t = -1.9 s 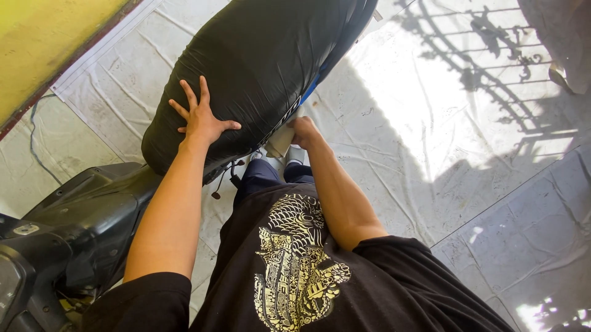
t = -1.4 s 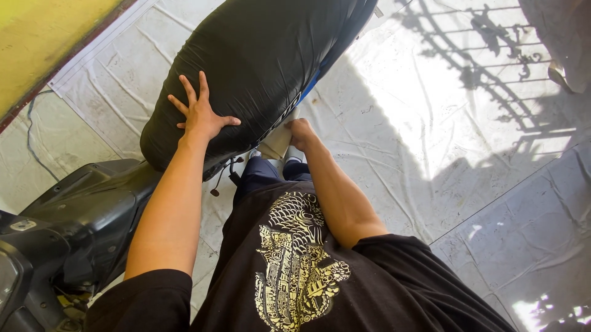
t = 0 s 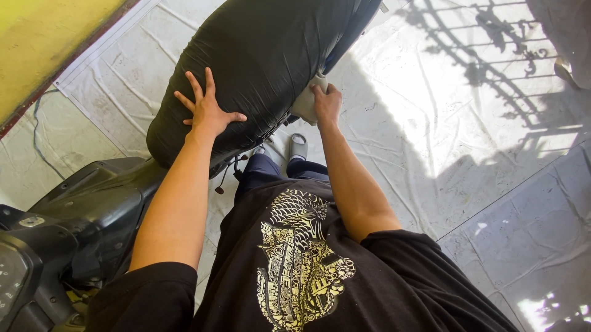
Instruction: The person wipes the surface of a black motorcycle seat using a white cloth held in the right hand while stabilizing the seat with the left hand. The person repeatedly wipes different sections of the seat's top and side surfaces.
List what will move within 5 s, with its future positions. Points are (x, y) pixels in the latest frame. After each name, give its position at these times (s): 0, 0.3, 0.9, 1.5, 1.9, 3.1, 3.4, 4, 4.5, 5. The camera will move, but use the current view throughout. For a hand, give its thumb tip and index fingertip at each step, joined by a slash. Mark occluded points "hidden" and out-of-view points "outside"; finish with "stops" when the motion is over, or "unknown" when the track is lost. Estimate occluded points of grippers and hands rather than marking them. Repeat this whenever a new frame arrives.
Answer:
off-white wiping cloth: (307, 101) (287, 126) (287, 131) (286, 127) (304, 106) (314, 94) (299, 112) (280, 136) (278, 135) (299, 111)
right hand: (312, 86)/(315, 90) (291, 110)/(294, 114) (290, 116)/(293, 118) (293, 108)/(297, 111) (309, 94)/(314, 95) (316, 101)/(319, 99) (304, 107)/(300, 106) (285, 125)/(283, 127) (283, 130)/(283, 128) (299, 109)/(299, 110)

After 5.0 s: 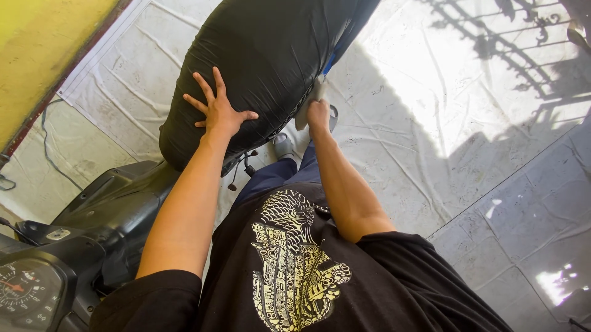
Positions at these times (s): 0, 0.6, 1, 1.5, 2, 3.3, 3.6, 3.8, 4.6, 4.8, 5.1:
off-white wiping cloth: (309, 102) (307, 107) (315, 102) (292, 127) (295, 123) (330, 81) (297, 121) (319, 99) (314, 101) (317, 93) (287, 133)
right hand: (310, 100)/(310, 101) (317, 103)/(313, 101) (318, 88)/(319, 89) (297, 116)/(296, 119) (303, 114)/(303, 111) (337, 67)/(343, 70) (304, 109)/(308, 114) (322, 89)/(323, 90) (319, 88)/(320, 92) (318, 87)/(319, 95) (294, 118)/(298, 122)

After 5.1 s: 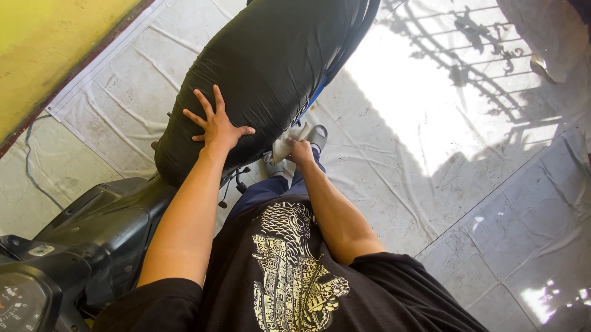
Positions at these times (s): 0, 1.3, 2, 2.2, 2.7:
off-white wiping cloth: (283, 148) (307, 117) (307, 118) (269, 161) (296, 130)
right hand: (289, 133)/(292, 137) (311, 110)/(312, 110) (309, 109)/(311, 109) (276, 140)/(278, 142) (299, 117)/(304, 116)

